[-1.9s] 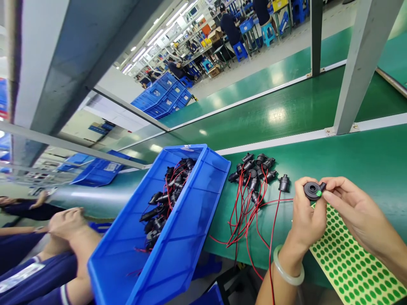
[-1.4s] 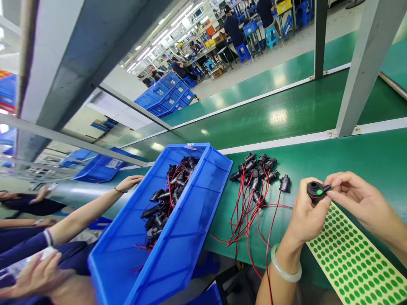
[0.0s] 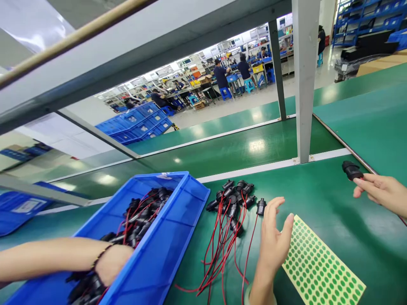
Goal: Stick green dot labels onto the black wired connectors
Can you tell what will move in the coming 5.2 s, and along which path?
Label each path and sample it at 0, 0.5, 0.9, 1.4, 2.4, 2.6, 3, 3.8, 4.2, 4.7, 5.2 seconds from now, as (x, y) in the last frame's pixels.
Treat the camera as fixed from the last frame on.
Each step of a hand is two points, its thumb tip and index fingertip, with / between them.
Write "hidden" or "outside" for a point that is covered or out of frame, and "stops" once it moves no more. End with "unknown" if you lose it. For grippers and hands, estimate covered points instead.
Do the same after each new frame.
sheet of green dot labels: (318, 266) (318, 266) (325, 273) (322, 272) (323, 276) (323, 276) (323, 277) (326, 272) (327, 273) (329, 272) (320, 266)
left hand: (290, 217)/(286, 203) (293, 248)/(285, 232) (306, 245)/(296, 228) (305, 246)/(296, 227) (304, 246)/(296, 227) (304, 246)/(295, 227) (305, 244)/(297, 229) (306, 242)/(295, 224) (305, 241)/(298, 227) (304, 238)/(299, 224) (299, 225)/(299, 228)
right hand: (354, 181)/(354, 195) (360, 182)/(357, 176) (306, 220)/(302, 222) (302, 225)/(293, 223) (305, 225)/(299, 229) (308, 226)/(299, 229) (304, 225)/(299, 226) (301, 226)/(294, 211) (303, 229)/(300, 224) (304, 230)/(299, 225) (306, 221)/(300, 215)

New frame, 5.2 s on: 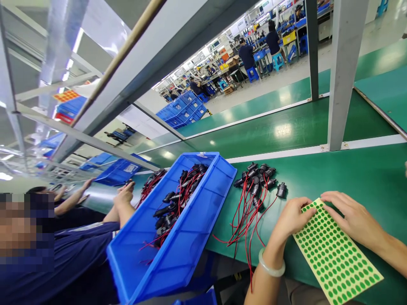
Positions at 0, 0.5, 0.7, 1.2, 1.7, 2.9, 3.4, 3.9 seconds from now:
black connector with red wire: (282, 191) (282, 191) (282, 191) (286, 186) (318, 196) (319, 197) (322, 200) (322, 202)
sheet of green dot labels: (334, 252) (327, 254) (331, 246) (336, 241) stops
green dot label: hidden hidden hidden (338, 193) (331, 192) (327, 197) (331, 201) (328, 202)
left hand: (317, 211)/(317, 214) (324, 214)/(322, 215) (322, 205)/(318, 202) (291, 193)/(288, 184) (323, 210)/(317, 189) (327, 212)/(321, 190) (329, 216)/(323, 194) (328, 220)/(321, 195)
right hand: (325, 209)/(320, 203) (330, 211)/(328, 211) (336, 207)/(336, 208) (339, 195)/(338, 198) (334, 198)/(334, 205) (329, 197)/(331, 194) (329, 198)/(328, 194) (328, 199)/(325, 196)

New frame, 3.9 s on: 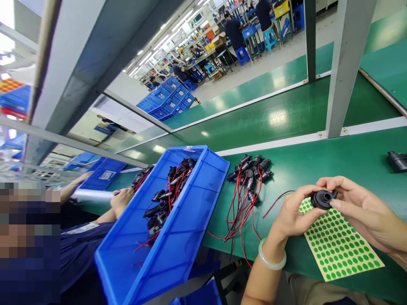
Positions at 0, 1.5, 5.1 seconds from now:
green dot label: (330, 201) (316, 191) hidden
left hand: (329, 218)/(321, 190) (317, 209)/(311, 188) (325, 198)/(312, 184)
right hand: (330, 197)/(326, 193) (326, 208)/(323, 188) (315, 213)/(326, 177)

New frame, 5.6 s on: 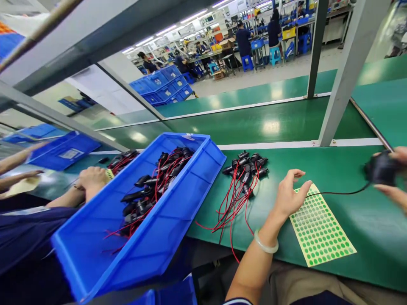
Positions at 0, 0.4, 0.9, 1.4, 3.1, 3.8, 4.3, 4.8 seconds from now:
black connector with red wire: (352, 175) (365, 174) (376, 173) (366, 166) stops
black connector with red wire: hidden hidden hidden hidden (263, 173) (263, 173) (263, 173) (263, 163)
sheet of green dot labels: (318, 225) (319, 227) (319, 219) (321, 216) (321, 216) (320, 226) (322, 229) (309, 220)
green dot label: hidden hidden hidden hidden hidden hidden (308, 189) (321, 181)
left hand: (311, 184)/(306, 176) (324, 202)/(317, 188) (322, 229)/(299, 193) (328, 217)/(307, 187) (328, 216)/(308, 187) (308, 188)/(308, 191) (307, 190)/(308, 193) (281, 176)/(275, 169)

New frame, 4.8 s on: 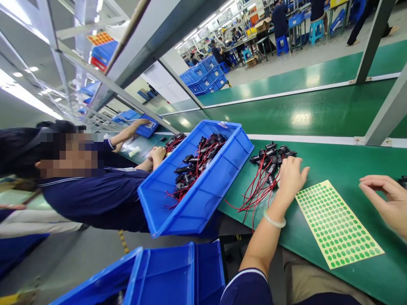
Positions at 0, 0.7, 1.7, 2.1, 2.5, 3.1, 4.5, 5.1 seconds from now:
black connector with red wire: (291, 155) (305, 163) (339, 184) (337, 184) (342, 187) (344, 188) (334, 180) (346, 188)
green dot label: (361, 185) (367, 185) (348, 188) (344, 189) (349, 193) (350, 193) (332, 179) (339, 184)
left hand: (309, 171)/(303, 163) (314, 159)/(309, 156) (347, 197)/(344, 181) (343, 196)/(342, 179) (347, 201)/(347, 184) (347, 201)/(348, 182) (347, 190)/(332, 179) (340, 197)/(347, 187)
right hand: (363, 188)/(361, 188) (370, 187)/(364, 187) (351, 192)/(348, 193) (347, 190)/(348, 183) (351, 190)/(344, 184) (352, 190)/(348, 186) (333, 198)/(337, 179) (342, 205)/(352, 179)

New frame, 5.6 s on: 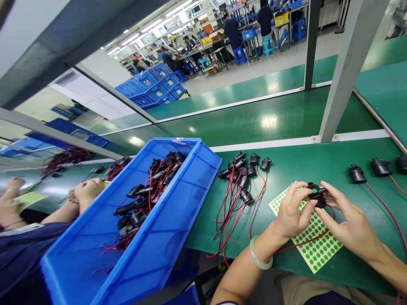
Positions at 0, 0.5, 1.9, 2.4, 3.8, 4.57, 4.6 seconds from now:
black connector with red wire: (316, 194) (330, 195) (349, 168) (361, 163) stops
black connector with red wire: (265, 164) (265, 164) (265, 164) (265, 164) (265, 164) (288, 169) (293, 172)
sheet of green dot labels: (308, 230) (308, 230) (313, 225) (320, 225) stops
green dot label: (315, 191) (324, 192) hidden hidden hidden hidden hidden
left hand: (315, 204)/(315, 191) (315, 208)/(323, 193) (337, 241)/(322, 204) (323, 215)/(303, 188) (326, 222)/(304, 189) (288, 176)/(287, 166) (293, 178)/(293, 168)
right hand: (320, 207)/(321, 183) (332, 209)/(330, 183) (353, 175)/(354, 166) (317, 190)/(313, 189) (316, 188)/(321, 194) (330, 186)/(327, 192) (330, 186)/(327, 191)

